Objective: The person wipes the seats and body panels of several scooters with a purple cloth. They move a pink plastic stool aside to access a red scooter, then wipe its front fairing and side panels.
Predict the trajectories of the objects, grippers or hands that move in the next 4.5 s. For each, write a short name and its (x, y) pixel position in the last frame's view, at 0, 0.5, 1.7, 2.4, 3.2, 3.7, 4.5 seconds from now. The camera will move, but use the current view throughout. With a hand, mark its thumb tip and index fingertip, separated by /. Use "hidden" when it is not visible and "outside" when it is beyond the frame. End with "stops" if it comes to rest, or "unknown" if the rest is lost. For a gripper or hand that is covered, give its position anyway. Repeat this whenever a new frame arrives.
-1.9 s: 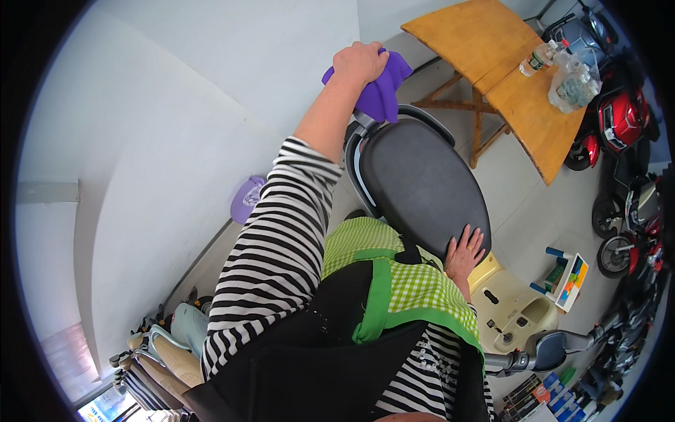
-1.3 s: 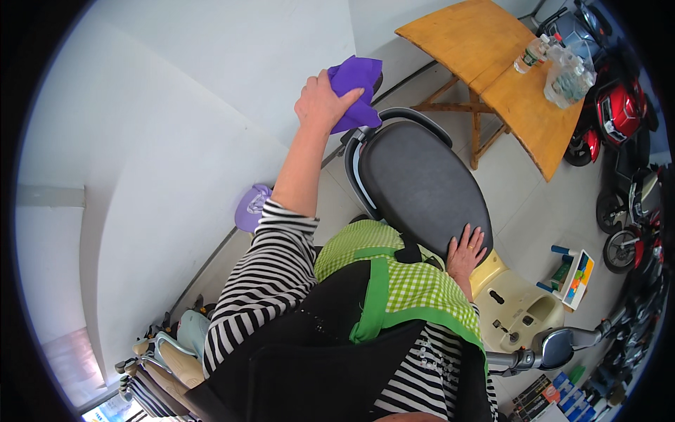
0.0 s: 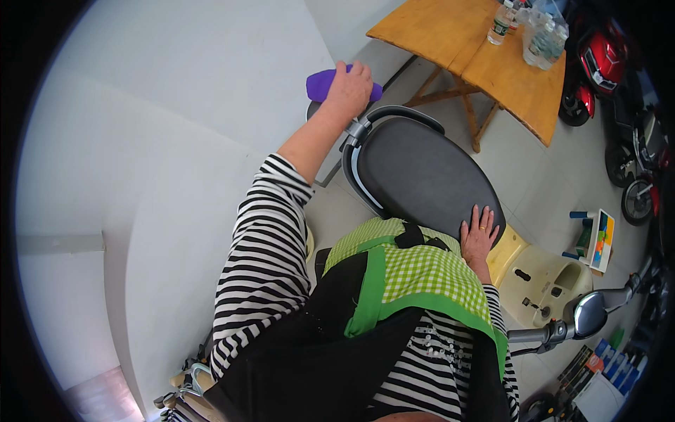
purple cloth: (335, 84) (300, 166) (328, 145) (387, 205) (366, 155) (383, 207) (414, 181)
left hand: (358, 94)/(362, 81) (325, 167)/(327, 154) (326, 131)/(332, 133) (388, 204)/(386, 203) (352, 153)/(348, 148) (381, 206)/(373, 204) (426, 184)/(424, 162)

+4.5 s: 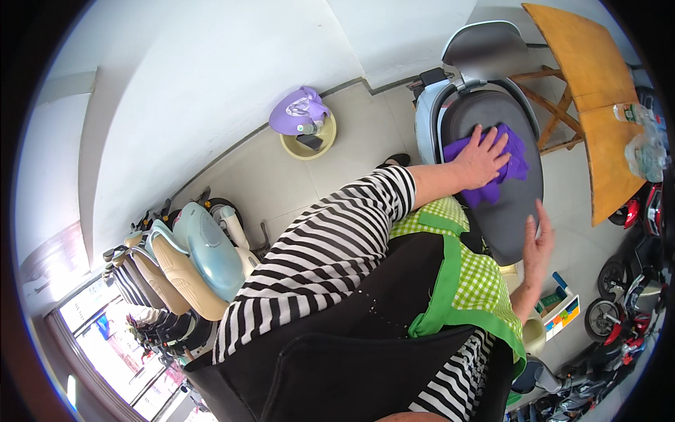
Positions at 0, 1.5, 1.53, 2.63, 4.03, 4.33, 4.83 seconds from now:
purple cloth: (487, 164) (483, 174) (482, 175) (516, 135) (504, 243) (440, 190) (387, 248)
left hand: (496, 175)/(508, 156) (485, 186)/(502, 169) (484, 188)/(500, 171) (363, 205)/(363, 197) (444, 149)/(463, 126) (444, 146)/(469, 128) (444, 139)/(476, 146)
right hand: (530, 221)/(536, 203) (551, 297)/(568, 250) (548, 274)/(558, 232) (524, 125)/(535, 112) (511, 257)/(511, 256) (449, 205)/(450, 210) (393, 259)/(397, 251)

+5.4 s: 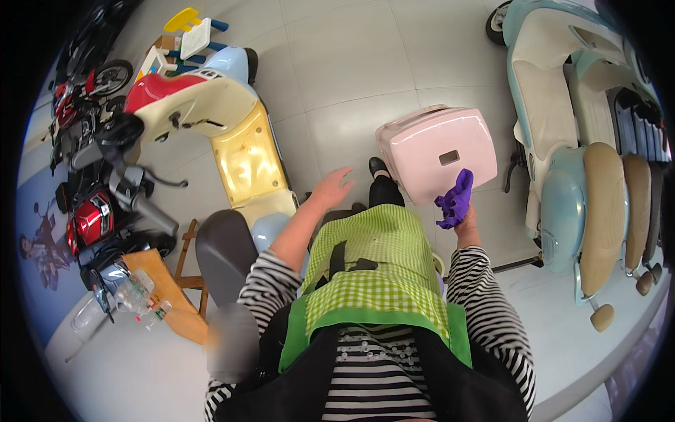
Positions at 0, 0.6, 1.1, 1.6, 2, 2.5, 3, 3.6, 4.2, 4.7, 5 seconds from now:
purple cloth: (456, 200) (460, 201) (451, 119) (431, 5) outside outside hidden outside (124, 25) (106, 87) (109, 103)
pink plastic stool: (439, 154) (441, 162) (428, 95) outside outside outside outside (151, 17) (132, 88) (138, 131) (154, 147)
left hand: (353, 184)/(349, 169) (432, 146)/(422, 128) (389, 85)/(375, 64) outside outside outside outside (121, 18)/(131, 11) (102, 97)/(109, 87) (100, 153)/(105, 143) (111, 169)/(116, 160)
right hand: (463, 196)/(458, 195) (454, 194)/(454, 188) (456, 102)/(465, 98) outside outside unknown

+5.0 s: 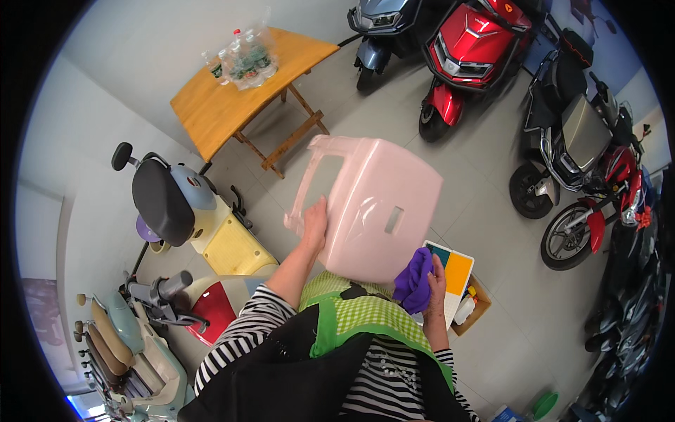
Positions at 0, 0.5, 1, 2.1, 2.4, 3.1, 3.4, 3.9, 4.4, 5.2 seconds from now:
purple cloth: (415, 281) (438, 263) (435, 273) (466, 149) (462, 140) (434, 119) (426, 116) (428, 120) (435, 121) (435, 125)
pink plastic stool: (369, 208) (361, 170) (371, 145) (337, 151) (337, 151) (337, 151) (337, 151) (337, 151) (337, 151) hidden
left hand: (321, 197)/(332, 208) (334, 144)/(342, 149) (350, 127)/(357, 128) (411, 152)/(408, 147) (415, 120)/(411, 124) (403, 114)/(402, 122) (384, 123)/(387, 130) (375, 109)/(383, 119) (394, 107)/(400, 115) (401, 111)/(400, 112)
right hand: (426, 271)/(434, 254) (447, 259)/(440, 257) (438, 269)/(432, 272) (473, 146)/(468, 145) (464, 137)/(458, 136) (435, 117)/(439, 123) (428, 116)/(435, 120) (431, 120)/(437, 125) (439, 122)/(445, 127) (440, 123)/(446, 127)

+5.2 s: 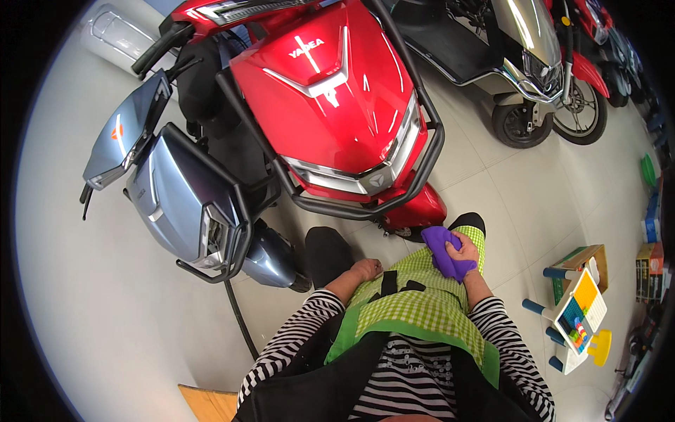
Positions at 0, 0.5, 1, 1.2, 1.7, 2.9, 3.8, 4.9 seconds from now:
purple cloth: (446, 252) (447, 251) (450, 252) (452, 253) (420, 230) (324, 134) (267, 93) (312, 35)
left hand: (382, 271)/(379, 267) (388, 267)/(387, 262) (387, 270)/(387, 263) (390, 268)/(392, 262) (421, 232)/(426, 214) (338, 139)/(336, 120) (261, 76)/(263, 69) (353, 21)/(335, 6)
right hand: (447, 244)/(453, 233) (449, 243)/(453, 234) (452, 243)/(455, 235) (455, 244)/(458, 237) (428, 226)/(432, 202) unknown

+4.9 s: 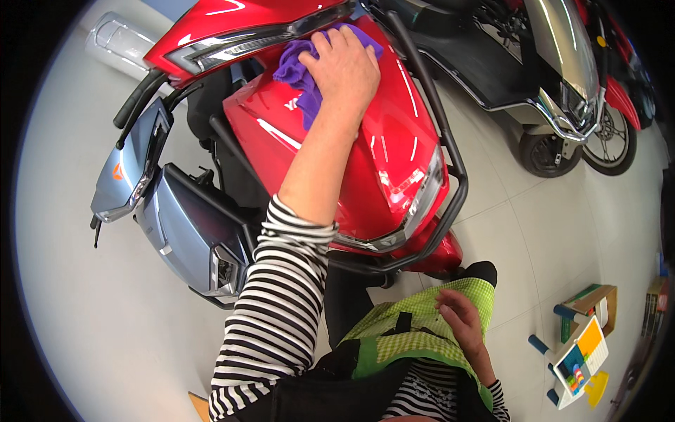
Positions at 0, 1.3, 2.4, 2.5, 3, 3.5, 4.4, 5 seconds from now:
purple cloth: (316, 69) (362, 43) (407, 197) (395, 214) (385, 226) (419, 141) (362, 236) (301, 213)
left hand: (367, 50)/(343, 29) (404, 49)/(394, 39) (425, 220)/(429, 210) (411, 236)/(418, 226) (397, 248)/(407, 237) (443, 166)/(440, 154) (363, 258)/(376, 248) (300, 210)/(287, 201)
right hand: (442, 311)/(442, 293) (453, 308)/(456, 293) (452, 322)/(456, 307) (451, 324)/(455, 309) (444, 325)/(447, 311) (454, 319)/(456, 308) (459, 313)/(459, 304) (458, 301)/(456, 295)

